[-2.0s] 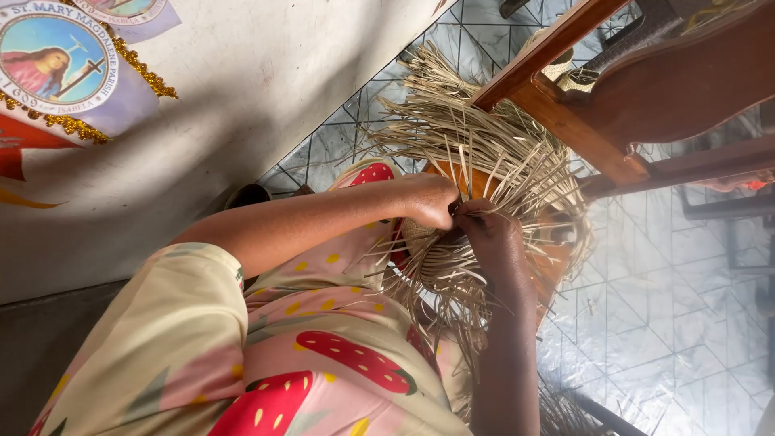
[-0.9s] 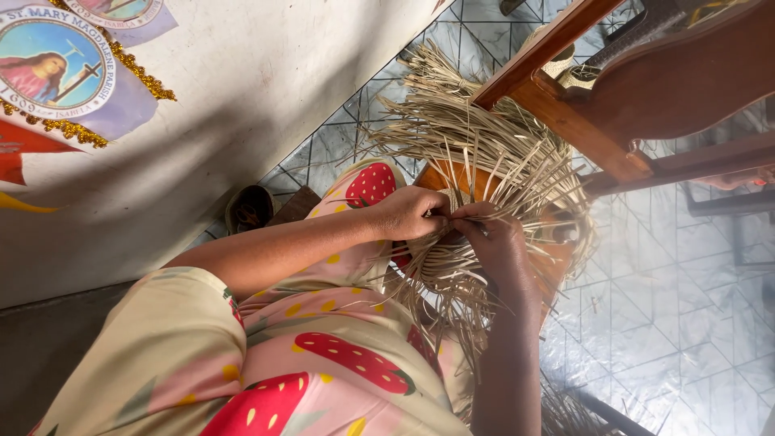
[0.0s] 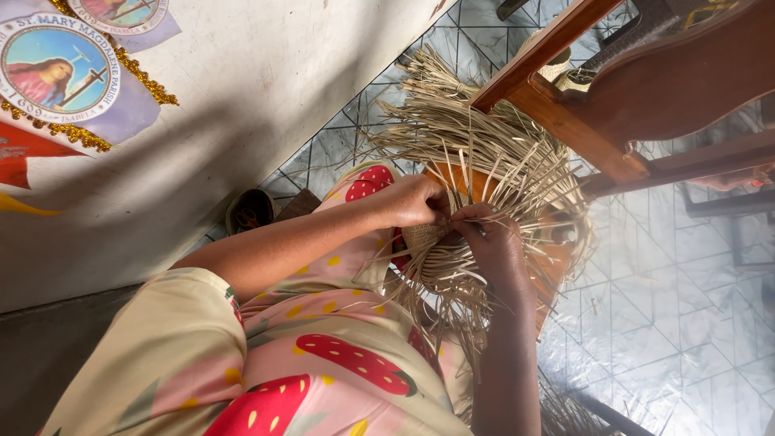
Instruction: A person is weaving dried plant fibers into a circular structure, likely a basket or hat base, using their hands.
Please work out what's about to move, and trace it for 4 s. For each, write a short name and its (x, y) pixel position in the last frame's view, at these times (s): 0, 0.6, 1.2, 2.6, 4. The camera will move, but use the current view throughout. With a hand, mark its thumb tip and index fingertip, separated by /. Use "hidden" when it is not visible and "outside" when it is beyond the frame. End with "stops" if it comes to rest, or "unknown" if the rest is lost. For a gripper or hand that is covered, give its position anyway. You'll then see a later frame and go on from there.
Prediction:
right hand: (453, 225)/(453, 222) (457, 221)/(455, 217) (450, 212)/(453, 208) (446, 247)/(447, 243) (460, 210)/(467, 203)

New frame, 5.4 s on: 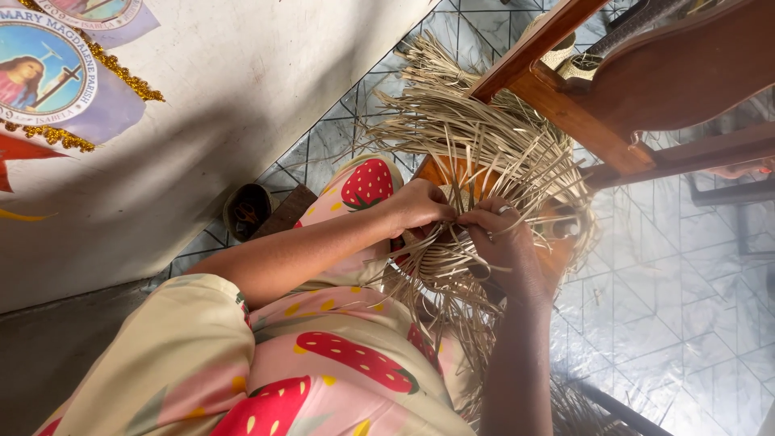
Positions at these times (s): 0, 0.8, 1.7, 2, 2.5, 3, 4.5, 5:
right hand: (473, 227)/(462, 225) (460, 214)/(455, 210) (455, 209)/(456, 207) (455, 207)/(458, 200) (462, 225)/(461, 222) (454, 220)/(450, 212) (464, 223)/(461, 220) (463, 228)/(463, 222)

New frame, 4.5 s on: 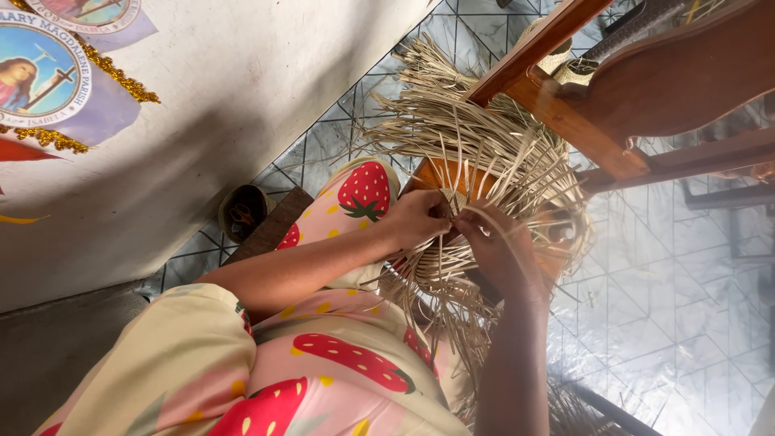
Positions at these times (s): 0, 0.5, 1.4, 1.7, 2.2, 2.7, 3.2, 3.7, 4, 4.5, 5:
left hand: (450, 226)/(443, 223) (453, 219)/(437, 222) (451, 217)/(448, 222) (453, 222)/(454, 220) (449, 222)/(441, 221) (457, 223)/(457, 215) (451, 216)/(449, 216) stops
right hand: (460, 226)/(457, 223) (459, 230)/(459, 225) (460, 211)/(457, 219) (460, 202)/(459, 205) (470, 210)/(477, 196) (467, 211)/(465, 207) (456, 214)/(456, 210) (454, 203)/(457, 201) (459, 189)/(461, 190) (462, 226)/(463, 225) (449, 231)/(451, 248)

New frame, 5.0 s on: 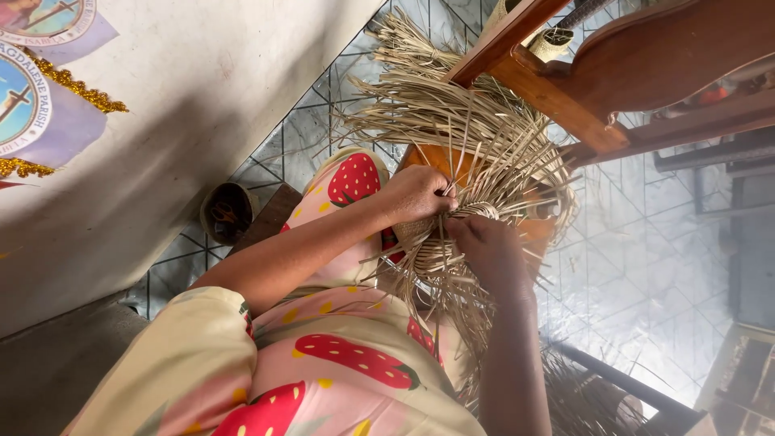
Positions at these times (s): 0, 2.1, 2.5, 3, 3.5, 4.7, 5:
partly woven straw basket: (442, 233) (463, 241) (454, 239) (464, 244) (448, 235) (463, 247) (461, 243)
left hand: (455, 207)/(446, 210) (440, 215)/(412, 213) (438, 199)/(424, 206) (450, 214)/(426, 210) (435, 205)/(418, 204) (444, 213)/(420, 211) (448, 217)/(442, 210)
right hand: (451, 225)/(453, 240) outside (507, 287)/(506, 284) (453, 263)/(455, 274) (481, 380)/(476, 383) (480, 434)/(474, 421) (597, 319)/(579, 299)

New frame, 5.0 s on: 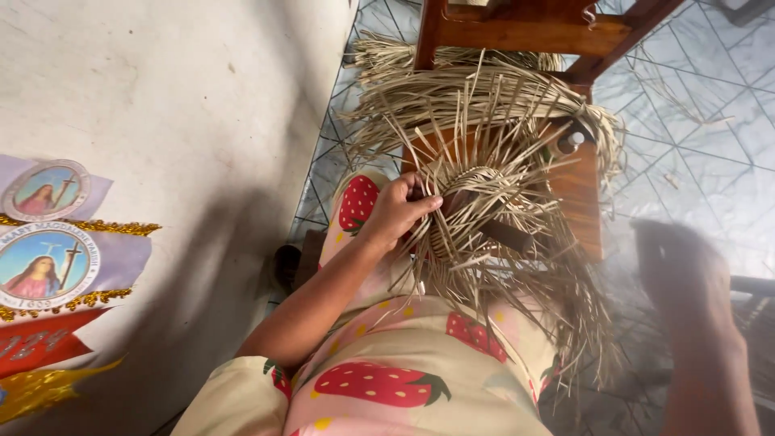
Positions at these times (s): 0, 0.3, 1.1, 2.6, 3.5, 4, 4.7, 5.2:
partly woven straw basket: (463, 218) (462, 211) (452, 219) (448, 215) stops
right hand: (652, 237)/(630, 223) (514, 184)/(511, 170) (435, 198)/(437, 183) (431, 167)/(441, 174) (441, 213)/(435, 190) (444, 189)/(444, 185) (444, 181)/(448, 170) (442, 187)/(448, 187)

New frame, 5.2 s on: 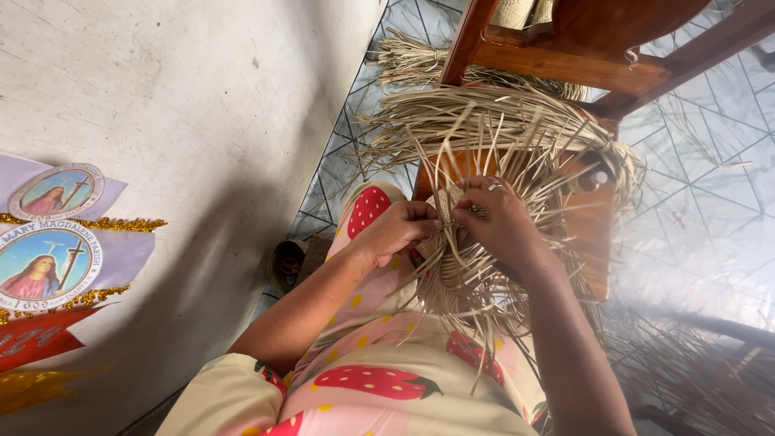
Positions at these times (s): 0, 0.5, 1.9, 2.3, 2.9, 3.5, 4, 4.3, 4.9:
right hand: (458, 216)/(463, 216) (472, 249)/(480, 200) (459, 241)/(458, 215) (460, 220)/(460, 215) (462, 224)/(466, 211) (441, 221)/(446, 223) (436, 222)/(448, 226) (438, 212)/(455, 219) (444, 211)/(446, 209)

